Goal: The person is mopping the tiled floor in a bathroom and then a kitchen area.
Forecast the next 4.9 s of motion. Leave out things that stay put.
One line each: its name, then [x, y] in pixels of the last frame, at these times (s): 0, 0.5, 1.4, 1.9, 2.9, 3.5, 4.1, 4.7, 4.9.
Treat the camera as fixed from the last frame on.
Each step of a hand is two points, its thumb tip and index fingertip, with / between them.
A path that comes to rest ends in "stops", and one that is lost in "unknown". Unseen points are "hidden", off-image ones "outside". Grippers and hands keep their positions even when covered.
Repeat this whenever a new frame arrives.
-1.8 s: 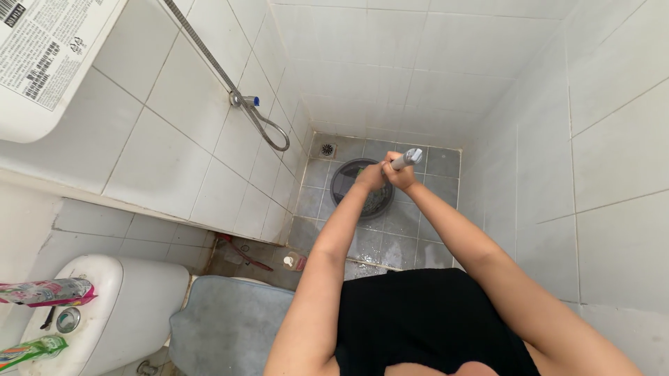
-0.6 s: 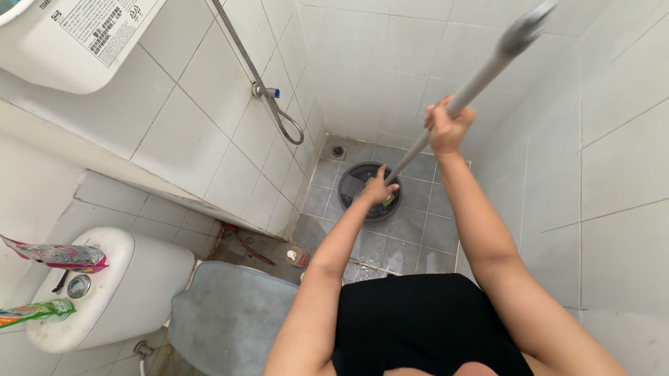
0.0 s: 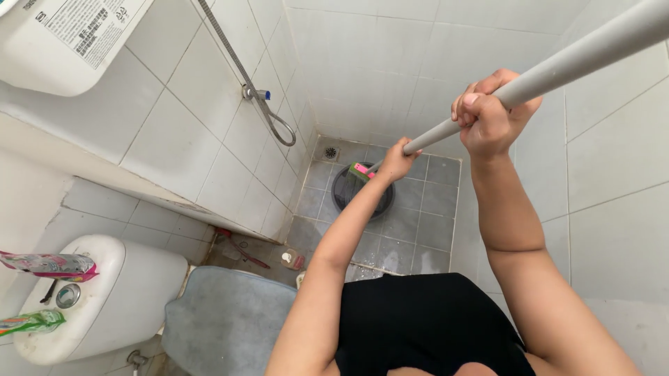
string mop with grey handle and pink-green head: [429, 138] [417, 147] [372, 182] [376, 173] [363, 164] [384, 134] [392, 134] [386, 126] [381, 133]
left hand: [421, 150]/[413, 146] [413, 150]/[407, 145] [382, 192]/[375, 188] [378, 182]/[379, 176] [367, 179]/[365, 167] [380, 173]/[369, 153] [385, 158]/[383, 153] [385, 143]/[384, 129] [385, 144]/[382, 132]
right hand: [480, 93]/[487, 108] [453, 128]/[463, 142] [368, 165]/[373, 169] [364, 172]/[368, 175] [349, 168]/[354, 171] [394, 77]/[398, 89] [465, 5]/[463, 29] [394, 89]/[398, 96] [381, 106]/[384, 113]

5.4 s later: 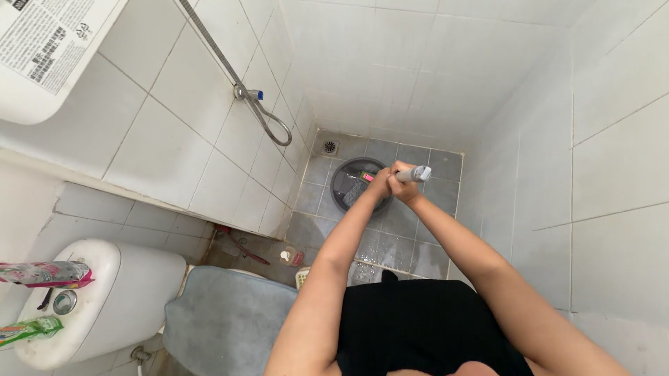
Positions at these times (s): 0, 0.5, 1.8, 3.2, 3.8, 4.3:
string mop with grey handle and pink-green head: [402, 175] [398, 177] [445, 170] [458, 228] [431, 185] [441, 199]
left hand: [404, 179]/[404, 171] [403, 178]/[404, 172] [389, 174]/[405, 194] [415, 153]/[413, 156] [424, 160]/[422, 161] [431, 149]/[427, 153]
right hand: [388, 172]/[393, 175] [385, 172]/[390, 174] [519, 109]/[524, 134] outside [436, 196]/[451, 199] [452, 247]/[464, 262]

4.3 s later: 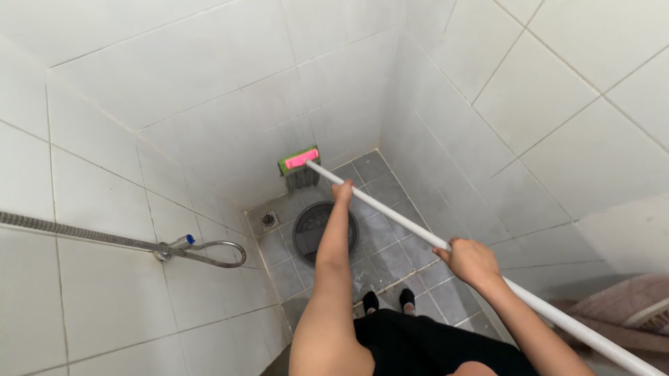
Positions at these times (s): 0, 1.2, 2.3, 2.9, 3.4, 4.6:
string mop with grey handle and pink-green head: [392, 214] [356, 210] [366, 203] [380, 192] [366, 178] [362, 227]
left hand: [352, 176]/[352, 181] [341, 182]/[339, 185] [380, 209]/[365, 192] [402, 216]/[385, 198] [322, 192]/[364, 175] [356, 172]/[329, 156]
right hand: [433, 255]/[450, 257] [426, 290]/[436, 284] [370, 142]/[345, 180] [364, 123]/[339, 132] [368, 136]/[356, 136] [339, 203]/[335, 211]

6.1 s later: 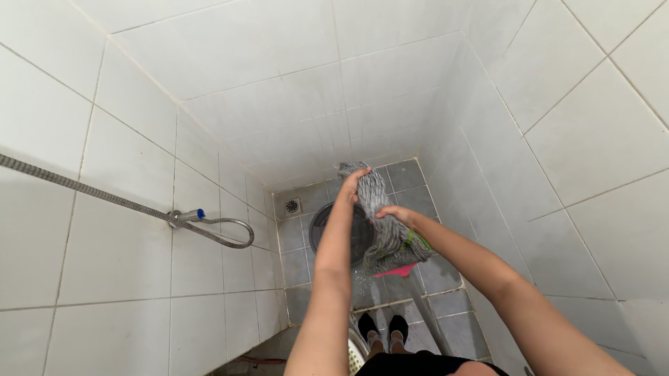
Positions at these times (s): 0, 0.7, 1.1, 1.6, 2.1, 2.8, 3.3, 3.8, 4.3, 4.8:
string mop with grey handle and pink-green head: [397, 259] [382, 247] [389, 246] [389, 245] [388, 244] [386, 243] [386, 239] [385, 240] [388, 232] [386, 233]
left hand: [370, 165]/[375, 170] [360, 175]/[336, 173] [361, 148]/[360, 158] [329, 162]/[359, 159] [352, 167]/[346, 171] [342, 147]/[344, 152] [357, 154]/[364, 160] [356, 158]/[360, 163] [384, 189]/[375, 174] [368, 175]/[368, 179]
right hand: [378, 213]/[369, 218] [355, 208]/[367, 193] [359, 183]/[355, 187] [367, 181]/[358, 189] [344, 200]/[353, 193] [356, 192]/[357, 182] [362, 187]/[366, 172] [361, 187]/[365, 182] [362, 167]/[362, 169] [405, 238]/[395, 234]

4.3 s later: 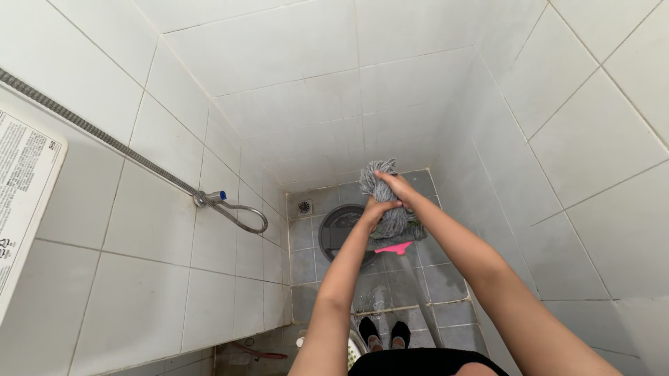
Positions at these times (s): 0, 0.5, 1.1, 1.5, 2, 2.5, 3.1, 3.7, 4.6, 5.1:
string mop with grey handle and pink-green head: [396, 242] [395, 244] [397, 244] [372, 285] [304, 349] outside outside outside outside outside
left hand: [396, 199]/[388, 185] [381, 184]/[380, 189] [352, 191]/[365, 193] [281, 244]/[315, 238] [188, 366]/[250, 331] outside outside unknown
right hand: [376, 176]/[375, 178] [414, 251]/[404, 246] [386, 248]/[393, 258] [353, 273]/[349, 279] [242, 356]/[252, 356] outside outside outside outside outside

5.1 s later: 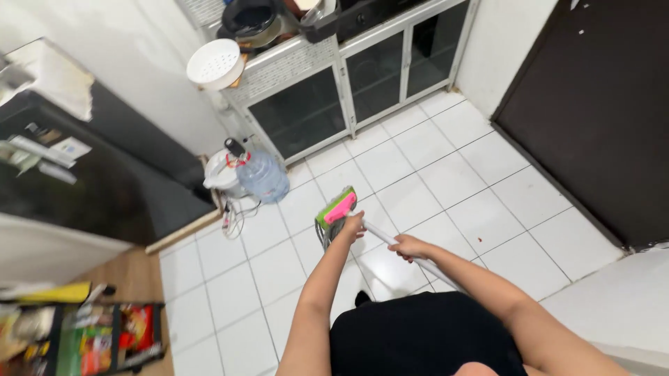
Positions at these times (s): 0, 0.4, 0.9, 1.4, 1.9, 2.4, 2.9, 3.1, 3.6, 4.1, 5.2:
string mop with grey handle and pink-green head: [380, 235] [379, 198] [386, 188] [402, 188] [381, 163] [390, 174] [354, 119] [362, 123] [403, 131] [449, 86] [511, 44]
left hand: [364, 205]/[366, 213] [342, 170]/[344, 176] [314, 131]/[317, 132] [314, 123]/[318, 125] [307, 133]/[311, 134] [348, 145]/[355, 135] [389, 157]/[388, 152] [394, 153]/[394, 150] [416, 147]/[417, 148] [441, 131]/[446, 130] [491, 98]/[503, 91]
right hand: [386, 249]/[391, 251] [376, 209]/[381, 211] [383, 197]/[387, 200] [428, 206]/[431, 206] [389, 180]/[393, 181] [401, 211]/[410, 202] [383, 143]/[366, 154] [358, 152]/[368, 152] [395, 96]/[430, 89] [426, 109]/[422, 120] [484, 72]/[492, 78]

